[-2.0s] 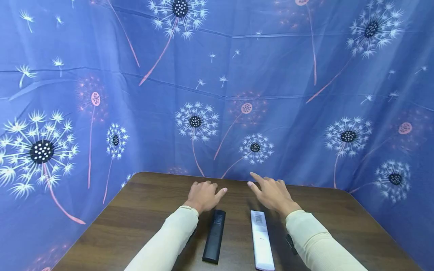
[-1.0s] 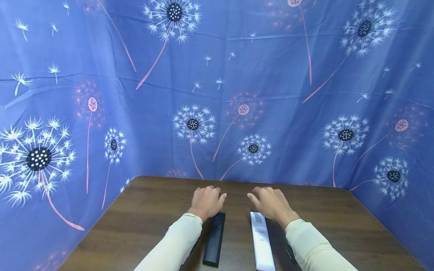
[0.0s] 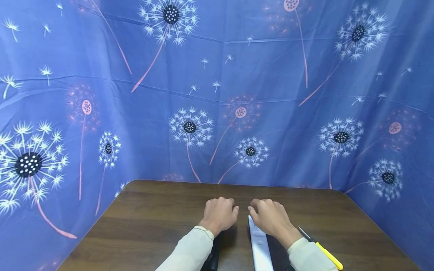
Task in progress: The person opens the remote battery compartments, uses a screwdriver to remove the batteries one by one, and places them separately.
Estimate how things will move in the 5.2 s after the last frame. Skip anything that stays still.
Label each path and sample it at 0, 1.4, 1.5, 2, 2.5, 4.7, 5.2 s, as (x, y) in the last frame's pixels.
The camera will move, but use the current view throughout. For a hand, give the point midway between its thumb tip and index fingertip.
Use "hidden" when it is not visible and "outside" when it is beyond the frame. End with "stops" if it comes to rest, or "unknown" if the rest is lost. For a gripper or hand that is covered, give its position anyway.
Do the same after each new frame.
white remote control: (260, 245) (260, 245) (260, 245) (260, 245) (261, 244) (267, 233) (266, 231)
left hand: (238, 210) (259, 223) (260, 222) (265, 229) (265, 233) (267, 220) (265, 217)
right hand: (254, 209) (268, 232) (268, 232) (274, 234) (272, 237) unknown

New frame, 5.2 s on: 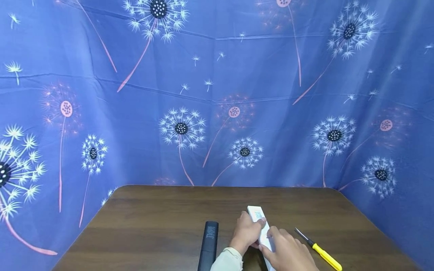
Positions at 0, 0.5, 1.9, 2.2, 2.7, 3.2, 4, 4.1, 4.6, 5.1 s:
white remote control: (264, 235) (261, 231) (259, 227) (258, 228) (256, 226) (256, 226) (250, 224) stops
left hand: (261, 219) (262, 220) (259, 206) (256, 205) (254, 204) (253, 204) (248, 201) (247, 202) (248, 203) (249, 205)
right hand: (268, 245) (268, 245) (262, 234) (261, 236) (260, 233) (259, 236) (256, 229) (255, 229) (255, 231) (255, 236)

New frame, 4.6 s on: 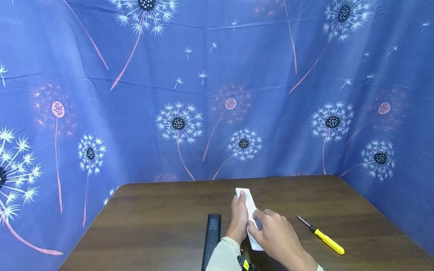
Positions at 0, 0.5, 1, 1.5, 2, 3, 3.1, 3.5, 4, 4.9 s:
white battery cover: hidden hidden (257, 237) (256, 237) (256, 237) (258, 237) (259, 238) (252, 229) (253, 231) (255, 235)

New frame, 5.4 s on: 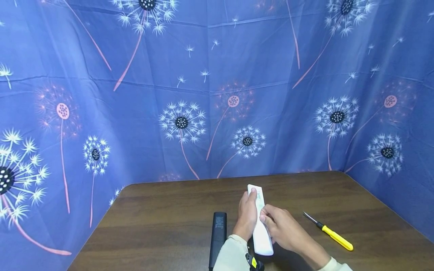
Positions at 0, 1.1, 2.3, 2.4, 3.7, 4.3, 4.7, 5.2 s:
white battery cover: (262, 234) (263, 232) (275, 225) (277, 226) (303, 250) (303, 248) (303, 243) (303, 243)
right hand: (265, 222) (267, 223) (277, 215) (279, 215) (297, 237) (298, 235) (309, 225) (316, 222)

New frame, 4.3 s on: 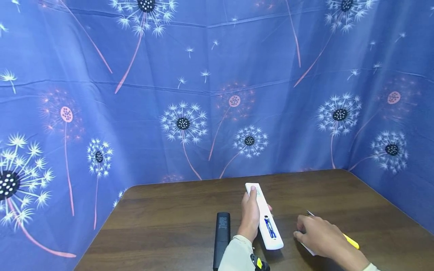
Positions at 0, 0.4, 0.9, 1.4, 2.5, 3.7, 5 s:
white remote control: (264, 215) (265, 216) (266, 216) (266, 216) (262, 210) (258, 206) (258, 205)
yellow-handled screwdriver: (341, 235) (341, 235) (341, 235) hidden (339, 231) (322, 218) (307, 221)
blue battery: (271, 228) (273, 228) (272, 229) (272, 227) (269, 221) (265, 217) (264, 215)
left hand: (261, 190) (261, 189) (261, 191) (261, 193) (256, 191) (252, 184) (253, 189)
right hand: (302, 234) (313, 225) (320, 221) unknown

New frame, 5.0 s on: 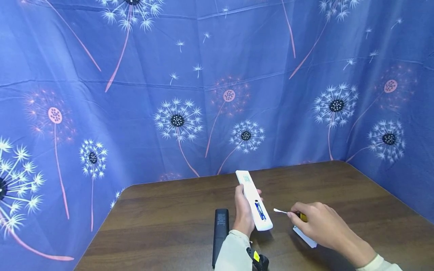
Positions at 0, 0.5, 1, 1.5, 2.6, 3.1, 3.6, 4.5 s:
yellow-handled screwdriver: (303, 217) (297, 220) (293, 222) (294, 220) (290, 219) (290, 220) (290, 219) (293, 218)
right hand: (295, 218) (289, 221) (282, 223) (284, 223) (281, 224) (280, 223) (281, 222) (285, 219)

